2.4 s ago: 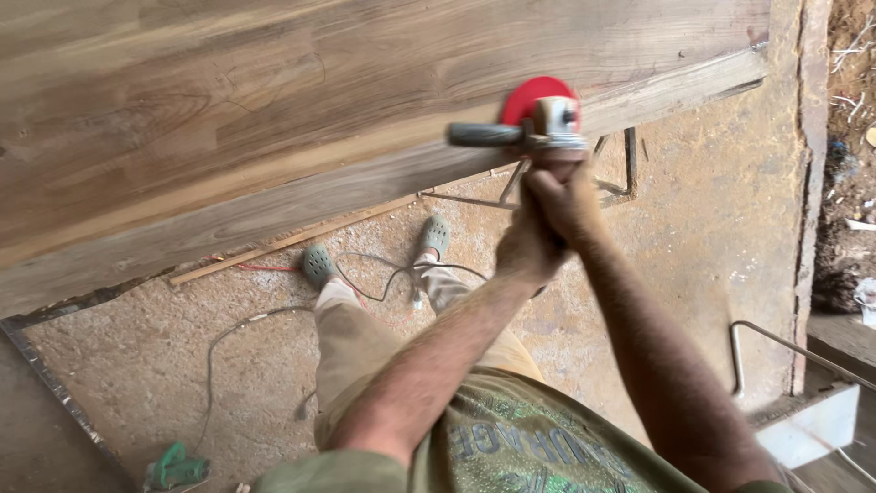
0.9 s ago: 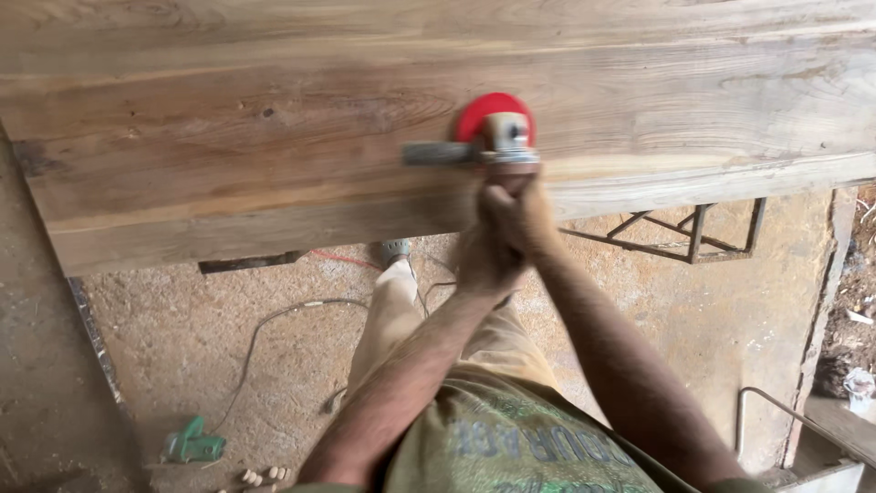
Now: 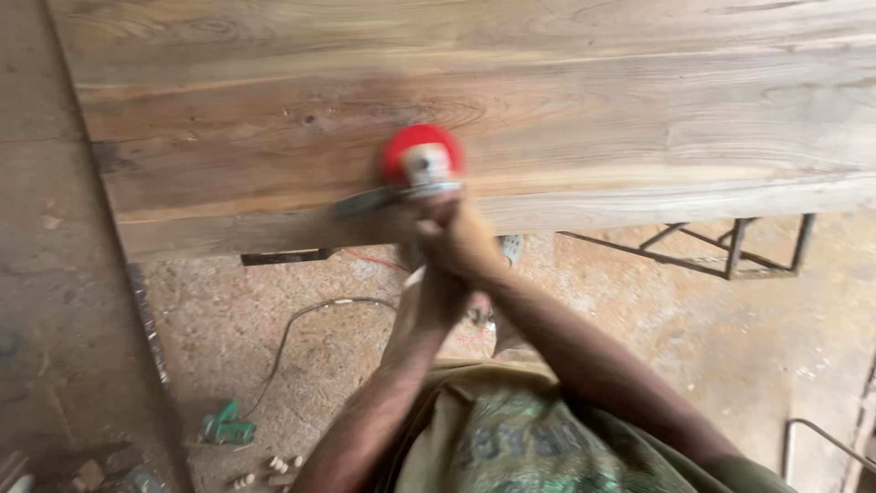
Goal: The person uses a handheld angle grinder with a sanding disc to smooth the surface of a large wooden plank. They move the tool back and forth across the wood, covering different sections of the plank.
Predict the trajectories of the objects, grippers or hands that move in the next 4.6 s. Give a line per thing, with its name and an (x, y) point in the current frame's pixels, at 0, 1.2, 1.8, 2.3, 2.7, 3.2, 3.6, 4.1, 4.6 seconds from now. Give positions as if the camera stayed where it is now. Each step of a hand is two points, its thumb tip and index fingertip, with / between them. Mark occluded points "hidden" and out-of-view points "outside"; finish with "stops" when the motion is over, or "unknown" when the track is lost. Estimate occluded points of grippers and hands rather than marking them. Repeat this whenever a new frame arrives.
angle grinder with red sanding disc: (433, 189) (601, 188) (423, 187) (698, 180) (570, 180) (571, 180) (695, 159) (454, 180) (566, 138)
left hand: (479, 255)/(463, 228) (612, 280)/(579, 246) (483, 247)/(439, 213) (707, 269)/(650, 208) (602, 267)/(569, 226) (615, 255)/(579, 231) (700, 257)/(647, 181) (514, 246)/(475, 208) (596, 231)/(572, 191)
right hand: (422, 224)/(442, 210) (578, 216)/(584, 187) (423, 223)/(458, 181) (668, 204)/(694, 186) (557, 215)/(576, 193) (555, 213)/(584, 189) (660, 176)/(702, 160) (441, 221)/(451, 203) (548, 177)/(588, 144)

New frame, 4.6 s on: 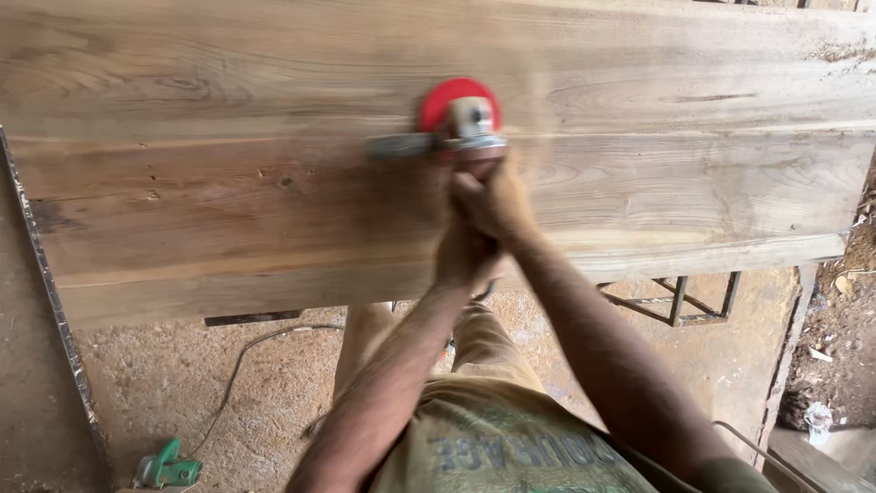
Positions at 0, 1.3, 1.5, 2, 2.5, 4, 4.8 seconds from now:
angle grinder with red sanding disc: (476, 142) (508, 175) (552, 193) (340, 197) (591, 189) (503, 121) (405, 91)
left hand: (506, 229)/(484, 193) (540, 262)/(508, 216) (565, 272)/(515, 215) (413, 255)/(367, 221) (587, 261)/(552, 216) (531, 209)/(507, 183) (374, 144)/(417, 121)
right hand: (460, 178)/(496, 149) (493, 206)/(532, 180) (528, 214)/(561, 199) (341, 239)/(371, 186) (564, 204)/(572, 184) (484, 151)/(518, 130) (392, 127)/(429, 112)

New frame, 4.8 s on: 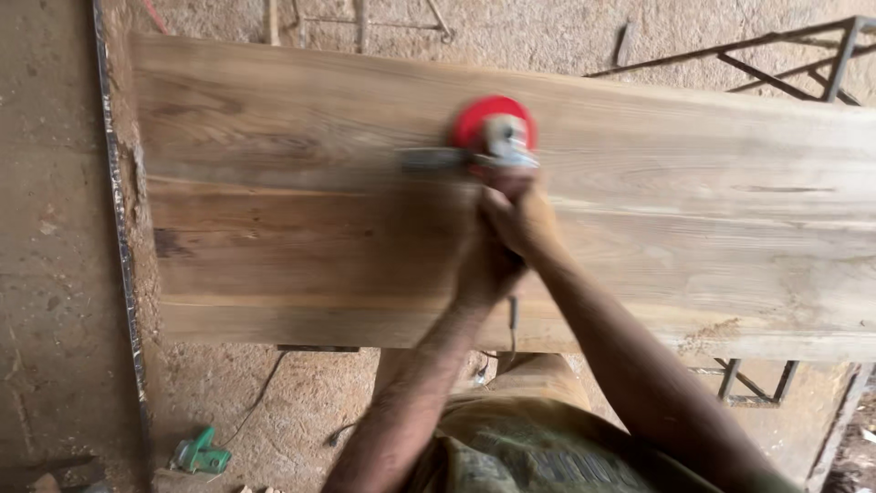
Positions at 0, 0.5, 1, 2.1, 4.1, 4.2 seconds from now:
angle grinder with red sanding disc: (506, 162) (336, 118) (654, 133) (294, 108) (728, 137) (787, 137)
left hand: (474, 208)/(515, 190) (413, 187)/(361, 154) (663, 228)/(621, 170) (338, 161)/(336, 144) (707, 173)/(726, 159) (751, 204)/(736, 176)
right hand: (489, 192)/(521, 179) (332, 160)/(371, 125) (629, 156)/(654, 137) (293, 150)/(330, 111) (697, 156)/(705, 138) (749, 157)/(748, 144)

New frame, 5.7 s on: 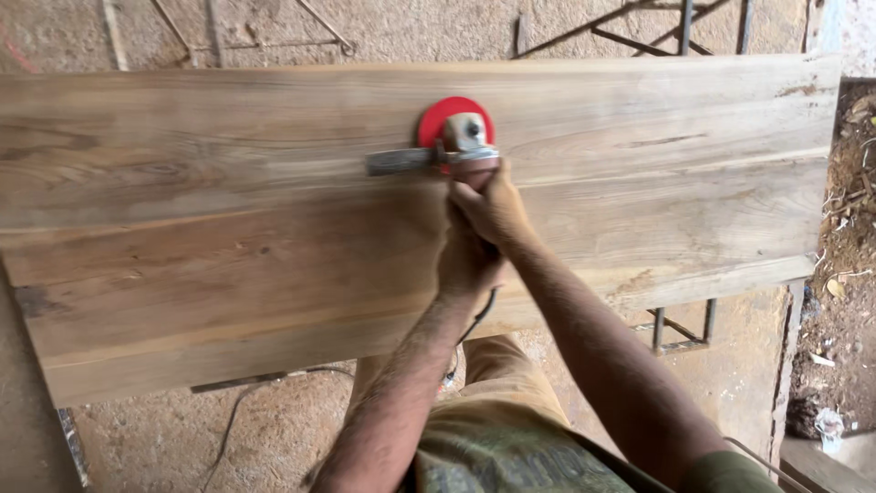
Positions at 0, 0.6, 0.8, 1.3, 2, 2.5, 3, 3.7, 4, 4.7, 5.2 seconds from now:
angle grinder with red sanding disc: (472, 156) (622, 181) (572, 193) (292, 213) (652, 152) (480, 237) (567, 202) (624, 240) (450, 275) (505, 281) (620, 249)
left hand: (491, 235)/(477, 193) (619, 252)/(585, 204) (575, 271)/(532, 221) (372, 258)/(324, 236) (654, 233)/(617, 187) (520, 303)/(502, 269) (610, 271)/(581, 238) (639, 319)/(600, 271) (508, 334)/(478, 306) (563, 348)/(517, 312) (655, 322)/(607, 286)
right hand: (455, 185)/(494, 163) (596, 201)/(619, 189) (548, 211)/(561, 197) (299, 252)/(331, 202) (626, 179)/(632, 160) (477, 271)/(480, 250) (551, 235)/(572, 217) (603, 265)/(602, 250) (444, 313)/(459, 290) (498, 315)/(523, 275) (606, 276)/(635, 240)

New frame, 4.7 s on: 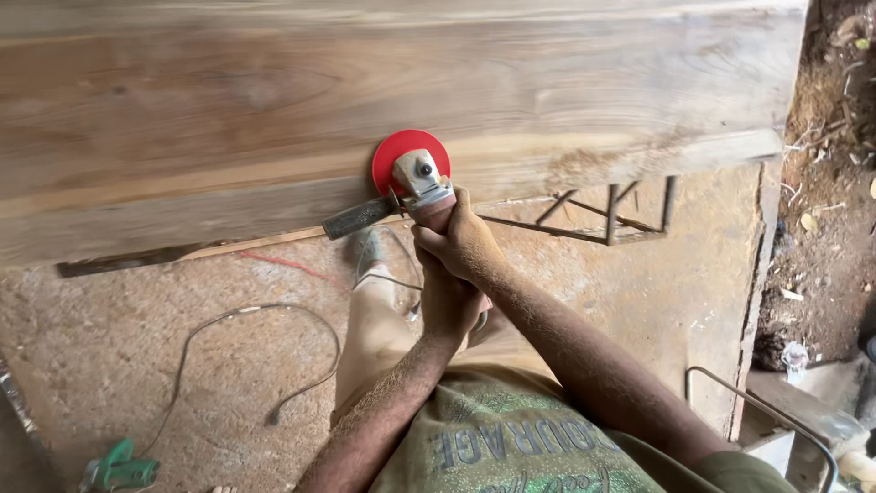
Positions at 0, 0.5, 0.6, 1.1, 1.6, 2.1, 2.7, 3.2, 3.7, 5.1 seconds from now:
angle grinder with red sanding disc: (428, 196) (561, 163) (597, 157) (519, 162) (296, 206) (550, 171) (680, 164) (500, 214) (705, 187) (678, 179)
left hand: (492, 269)/(443, 230) (593, 240)/(546, 205) (621, 233)/(578, 198) (548, 236)/(510, 194) (402, 247)/(364, 224) (591, 253)/(533, 208) (675, 251)/(637, 207) (566, 276)/(533, 238) (710, 263)/(678, 220) (694, 251)/(673, 209)
right hand: (418, 232)/(451, 191) (545, 195)/(580, 157) (577, 184)/(599, 156) (501, 180)/(519, 156) (308, 249)/(338, 196) (531, 203)/(563, 177) (650, 192)/(669, 165) (508, 248)/(527, 209) (684, 208)/(710, 196) (664, 200)/(689, 189)

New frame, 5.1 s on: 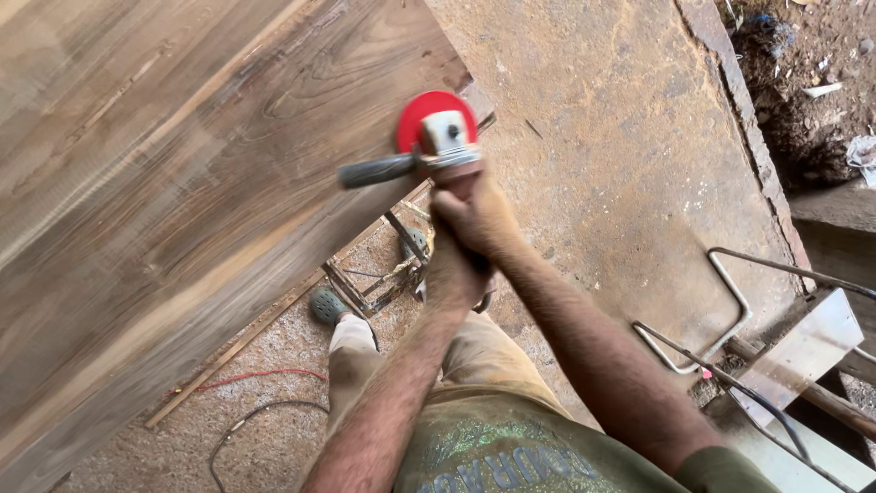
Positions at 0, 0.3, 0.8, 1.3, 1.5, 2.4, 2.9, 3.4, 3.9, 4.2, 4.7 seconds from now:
angle grinder with red sanding disc: (452, 157) (470, 130) (469, 167) (458, 182) (428, 198) (297, 311) (429, 211) (394, 236) (371, 261) (464, 205) (323, 265)
left hand: (499, 229)/(463, 191) (512, 212)/(470, 170) (508, 250)/(450, 201) (501, 265)/(446, 220) (479, 270)/(440, 229) (390, 330)/(332, 326) (485, 278)/(439, 245) (455, 313)/(428, 292) (442, 325)/(413, 299) (499, 283)/(458, 254) (423, 306)/(382, 280)
right hand: (443, 192)/(479, 154) (457, 167)/(493, 136) (452, 198)/(486, 173) (445, 215)/(477, 187) (418, 234)/(450, 199) (309, 349)/(318, 285) (431, 246)/(458, 197) (392, 280)/(409, 245) (372, 303)/(395, 259) (449, 242)/(477, 202) (341, 302)/(358, 251)

